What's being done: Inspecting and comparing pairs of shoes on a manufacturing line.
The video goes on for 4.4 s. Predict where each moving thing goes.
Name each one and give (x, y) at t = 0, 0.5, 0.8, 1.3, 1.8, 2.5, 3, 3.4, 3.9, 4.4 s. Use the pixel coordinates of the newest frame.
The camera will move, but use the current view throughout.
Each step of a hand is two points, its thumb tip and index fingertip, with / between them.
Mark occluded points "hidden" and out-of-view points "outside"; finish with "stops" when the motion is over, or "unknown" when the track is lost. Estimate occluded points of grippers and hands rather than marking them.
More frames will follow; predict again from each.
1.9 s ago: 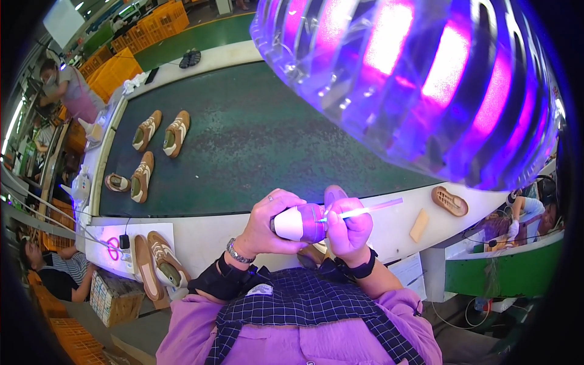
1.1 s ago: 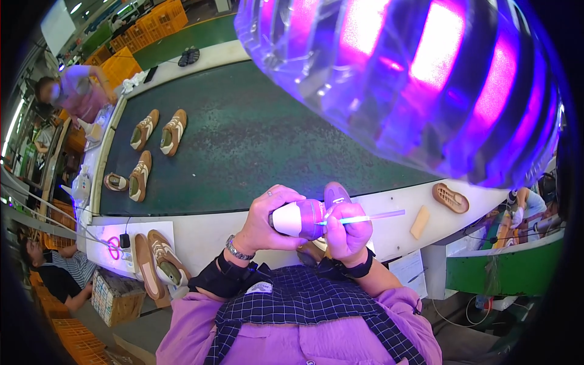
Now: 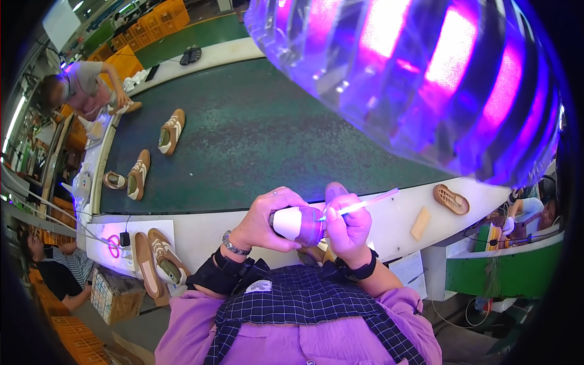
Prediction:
brown and white sneaker: (299, 226) (297, 231) (296, 239) (302, 235) (262, 231) (320, 204) (321, 209) (318, 210) (321, 208) (308, 205)
brown and white sneaker: hidden hidden hidden (244, 235) (237, 238) (242, 204) (244, 207) (244, 208) (242, 209) (238, 212)
left hand: (300, 244)/(305, 211) (296, 244)/(304, 211) (278, 248)/(290, 222) (231, 238)/(230, 237) (230, 232)/(239, 231) (240, 207)/(245, 194) (243, 210)/(248, 199) unknown
right hand: (328, 214)/(328, 212) (324, 219)/(324, 218) (330, 209)/(327, 206) (305, 242)/(319, 226) (275, 228)/(270, 221) (337, 202)/(333, 189) (337, 205)/(331, 197) (335, 206)/(329, 198) (333, 208)/(330, 197) (331, 213)/(327, 201)

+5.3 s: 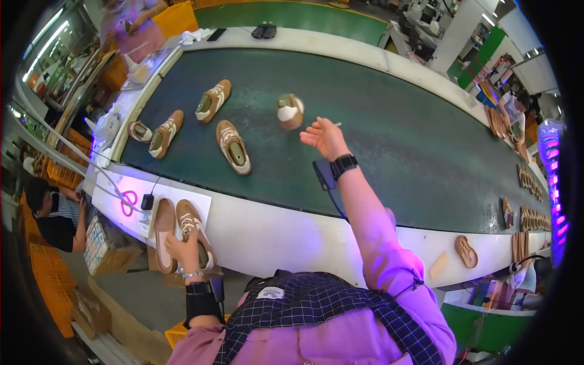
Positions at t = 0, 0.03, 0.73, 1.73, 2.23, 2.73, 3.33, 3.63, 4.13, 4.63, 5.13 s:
brown and white sneaker: (290, 111) (284, 113) (315, 126) stops
brown and white sneaker: hidden hidden (379, 239) (346, 219) (370, 239) (398, 224) (388, 225) (387, 226) (386, 226) (388, 227) (391, 227)
brown and white sneaker: (194, 233) (194, 235) (231, 229) (316, 226) (332, 235) (321, 205) (309, 211) (309, 212) (308, 212) (308, 212) (303, 213)
left hand: (192, 234)/(170, 231) (193, 238)/(172, 234) (235, 248)/(219, 233) (306, 230)/(307, 215) (315, 243)/(328, 221) (302, 205)/(316, 191) (296, 208)/(300, 198) (298, 208)/(301, 199) unknown
right hand: (320, 118)/(312, 122) (320, 125)/(313, 127) (373, 259)/(390, 246) (346, 249)/(359, 221) (386, 255)/(365, 230) (417, 224)/(402, 202) (404, 226)/(395, 213) (402, 227)/(392, 215) (401, 228)/(391, 216) (402, 229)/(393, 217) (402, 229)/(397, 216)

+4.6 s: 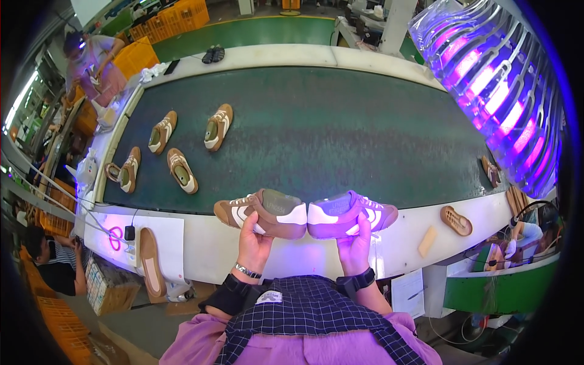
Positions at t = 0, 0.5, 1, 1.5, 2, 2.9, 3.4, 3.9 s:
brown and white sneaker: (350, 215) (353, 215) (326, 243) (304, 228) (230, 116) stops
brown and white sneaker: (263, 214) (257, 215) (257, 224) (204, 175) stops
left hand: (254, 213)/(257, 205) (251, 215)/(253, 204) (242, 215)/(259, 211) (208, 208)/(206, 207) (228, 239)/(228, 236) (269, 225)/(264, 211) (261, 223)/(256, 210) (276, 224)/(269, 214)
right hand: (364, 214)/(355, 204) (363, 214)/(357, 202) (342, 233)/(320, 236) (319, 216)/(297, 219) (271, 152)/(267, 159) (386, 256)/(400, 245) (414, 241)/(430, 243) (417, 243)/(428, 241)

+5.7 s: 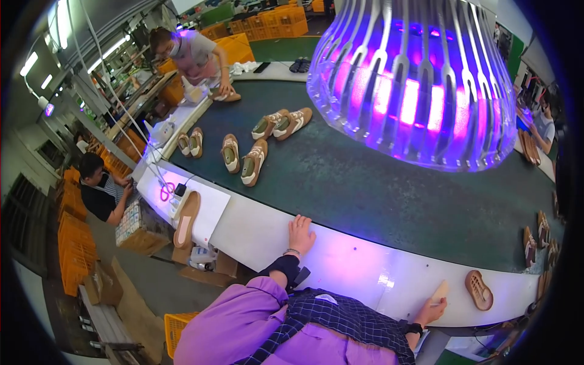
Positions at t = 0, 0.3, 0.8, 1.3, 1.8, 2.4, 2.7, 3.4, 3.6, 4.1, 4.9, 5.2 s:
beige rubber block: (440, 292) (437, 295) (436, 292) (438, 293) (440, 293) (446, 291) (456, 299) stops
left hand: (312, 232)/(309, 220) (314, 234)/(312, 221) (304, 228)/(302, 215) (300, 229)/(299, 217) (306, 228)/(303, 217) stops
right hand: (432, 301)/(445, 298) (428, 304)/(441, 300) (433, 306)/(446, 298) (433, 302)/(440, 296) (430, 299)/(439, 289) (430, 294)/(442, 292) (442, 288)/(456, 288) outside/(446, 363) unknown

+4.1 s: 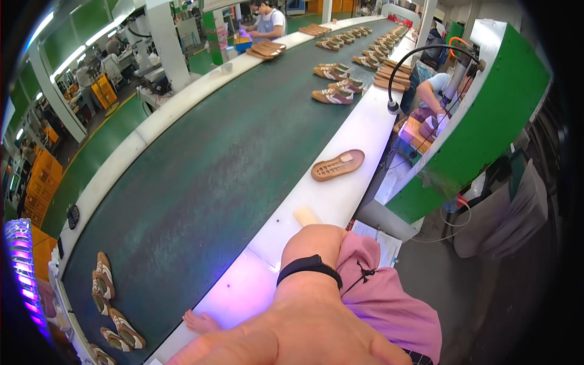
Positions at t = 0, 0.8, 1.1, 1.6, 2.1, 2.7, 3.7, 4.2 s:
right hand: outside/(161, 350) (252, 266)/(249, 243) (259, 262)/(254, 245) stops

